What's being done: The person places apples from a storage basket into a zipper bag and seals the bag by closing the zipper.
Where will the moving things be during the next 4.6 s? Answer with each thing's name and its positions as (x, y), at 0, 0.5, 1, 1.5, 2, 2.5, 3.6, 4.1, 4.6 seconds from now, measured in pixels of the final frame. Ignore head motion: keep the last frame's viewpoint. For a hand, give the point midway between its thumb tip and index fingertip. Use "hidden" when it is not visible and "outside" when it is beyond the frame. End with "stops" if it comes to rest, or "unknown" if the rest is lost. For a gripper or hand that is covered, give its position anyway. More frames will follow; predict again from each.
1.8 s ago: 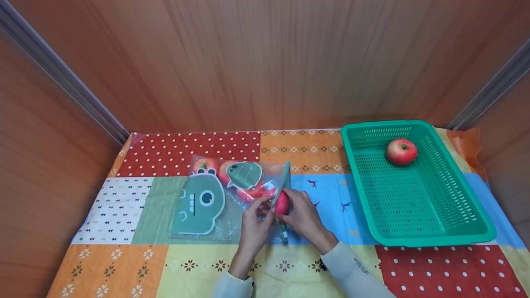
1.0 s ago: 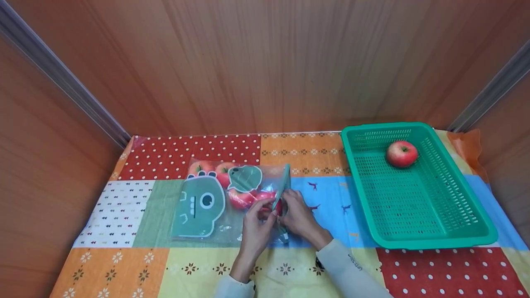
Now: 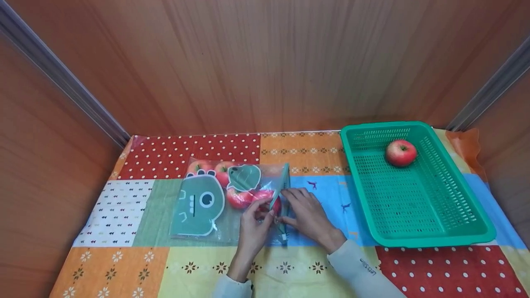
right hand: (275, 205) (292, 203) (322, 192) (357, 177) (380, 164) (392, 155) (395, 152) (396, 153) (392, 159)

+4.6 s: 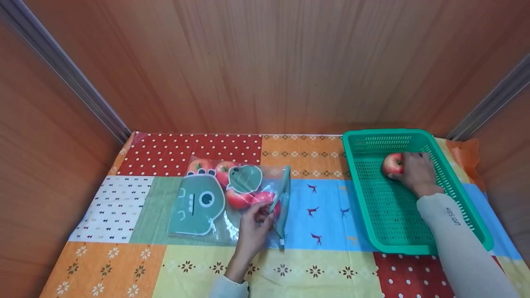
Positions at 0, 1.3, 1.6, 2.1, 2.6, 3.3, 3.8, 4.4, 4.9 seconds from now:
red-yellow apple: (395, 166) (384, 182) (382, 185) (380, 190) (380, 197) (380, 182) (347, 186) (318, 201) (305, 208)
right hand: (392, 166) (381, 182) (379, 188) (377, 195) (377, 201) (377, 186) (346, 190) (315, 205) (301, 211)

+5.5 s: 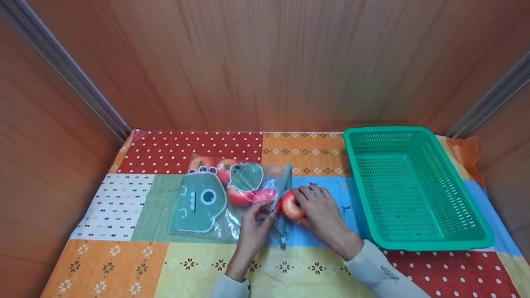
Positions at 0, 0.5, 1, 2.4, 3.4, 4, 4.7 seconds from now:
red-yellow apple: (294, 205) (290, 203) (283, 203) (270, 192) stops
right hand: (291, 207) (284, 204) (278, 203) (272, 196) (275, 194) (293, 177) (285, 169)

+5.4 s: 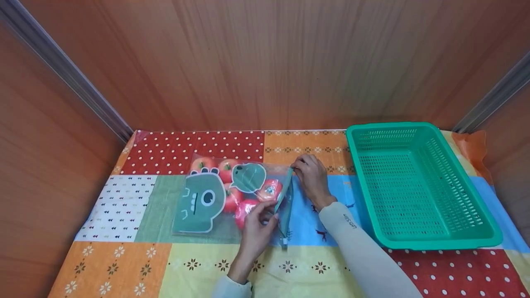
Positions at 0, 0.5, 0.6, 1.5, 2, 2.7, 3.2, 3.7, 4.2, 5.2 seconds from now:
clear zipper bag with green dinosaur print: (234, 200) (234, 200) (234, 200) (234, 200) (234, 200) (239, 200) (244, 197) (246, 194) (250, 192) (273, 191)
red apple: (246, 212) (246, 212) (246, 212) (246, 212) (246, 212) (251, 216) (250, 214) (239, 211) (236, 205) (251, 199)
left hand: (274, 209) (277, 213) (278, 215) (274, 240) (274, 244) (271, 240) (265, 231) (253, 222) (242, 214) (242, 198)
right hand: (288, 167) (289, 168) (289, 168) (290, 168) (290, 168) (295, 169) (303, 168) (308, 168) (311, 169) (336, 166)

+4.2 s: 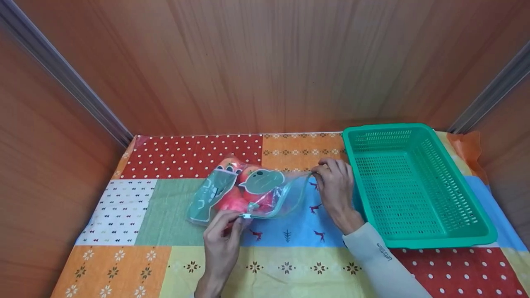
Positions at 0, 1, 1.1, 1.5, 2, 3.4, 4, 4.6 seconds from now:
clear zipper bag with green dinosaur print: (249, 194) (271, 193) (272, 193) (280, 192) (287, 189) (305, 185) (309, 183) (309, 183)
red apple: (235, 207) (249, 200) (250, 200) (255, 199) (261, 197) (273, 191) (278, 190) (279, 195)
red-yellow apple: (259, 197) (277, 192) (278, 192) (284, 191) (289, 191) (310, 192) (314, 192) (312, 196)
left hand: (242, 216) (241, 200) (241, 199) (244, 195) (247, 189) (248, 165) (251, 157) (254, 159)
right hand: (308, 170) (332, 167) (335, 167) (345, 168) (359, 167) (394, 154) (397, 145) (393, 142)

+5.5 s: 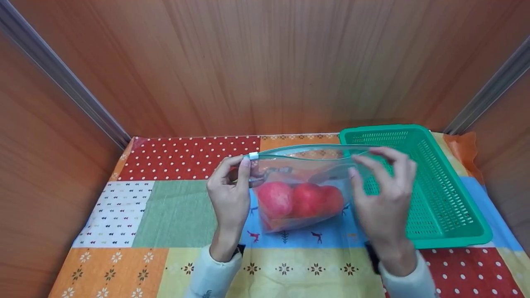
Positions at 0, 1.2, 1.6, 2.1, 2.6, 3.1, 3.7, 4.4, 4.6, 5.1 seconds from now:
clear zipper bag with green dinosaur print: (303, 186) (321, 184) (325, 185) (290, 187) (298, 187) (294, 188) stops
left hand: (247, 160) (247, 163) (248, 163) (244, 164) (241, 165) (234, 164) (230, 165) (225, 167) stops
right hand: (348, 162) (245, 159) (254, 156) (269, 154) (289, 153) (306, 150) (323, 148) (340, 150) (344, 151) (357, 152)

